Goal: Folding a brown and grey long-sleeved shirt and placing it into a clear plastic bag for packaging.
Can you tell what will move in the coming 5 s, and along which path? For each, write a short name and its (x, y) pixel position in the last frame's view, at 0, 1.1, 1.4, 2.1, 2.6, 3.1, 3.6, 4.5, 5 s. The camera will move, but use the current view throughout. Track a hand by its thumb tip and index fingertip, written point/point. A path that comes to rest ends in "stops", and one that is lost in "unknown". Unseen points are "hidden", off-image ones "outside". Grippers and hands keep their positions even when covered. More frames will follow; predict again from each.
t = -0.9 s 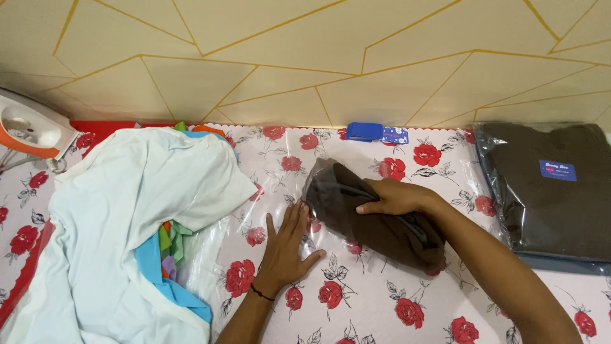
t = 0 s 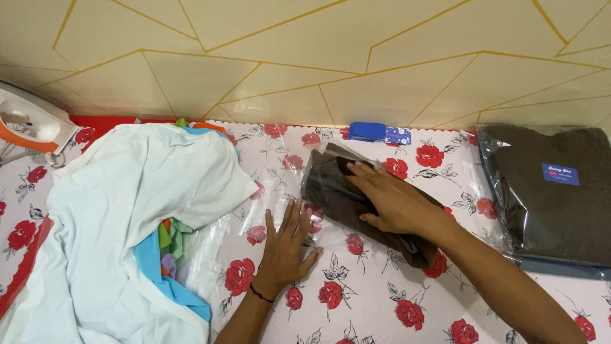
folded dark brown shirt: (372, 205) (371, 215) (374, 218) (382, 214) (384, 211) (383, 220) (385, 227) (378, 225) (374, 226)
left hand: (321, 246)/(310, 209) (317, 243)/(294, 208) (306, 238)/(297, 206) (300, 230)/(296, 206) (333, 247)/(330, 231) (325, 246)/(319, 259) (325, 248)/(324, 254) (326, 252)/(327, 257) (325, 254)/(327, 254)
right hand: (362, 220)/(348, 178) (354, 192)/(349, 166) (361, 193)/(363, 163) (385, 249)/(372, 206) (397, 230)/(375, 190) (383, 259)/(355, 224) (354, 242)/(337, 213) (325, 225)/(306, 215) (342, 178)/(350, 149)

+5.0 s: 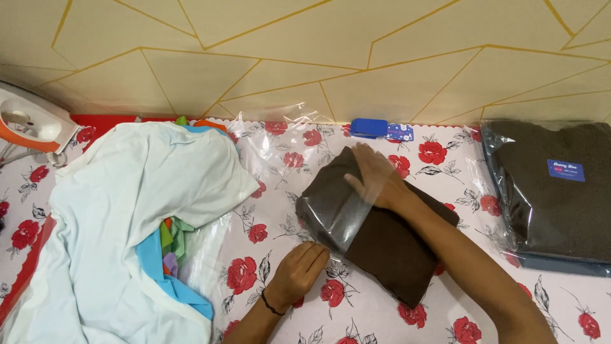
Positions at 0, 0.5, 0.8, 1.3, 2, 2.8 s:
folded dark brown shirt: (376, 224) (378, 221) (376, 220) (371, 214) (367, 215) (363, 207)
clear plastic bag: (296, 174) (299, 173) (298, 173) (302, 174) (303, 173) (312, 183)
left hand: (327, 252)/(328, 252) (306, 233)/(319, 257) (318, 247)/(321, 256) (320, 248)/(320, 260) (321, 248)/(321, 261) (335, 261)/(332, 277)
right hand: (343, 176)/(352, 146) (340, 232)/(331, 195) (333, 228)/(321, 197) (326, 242)/(304, 221) (337, 236)/(329, 195) (341, 209)/(350, 164)

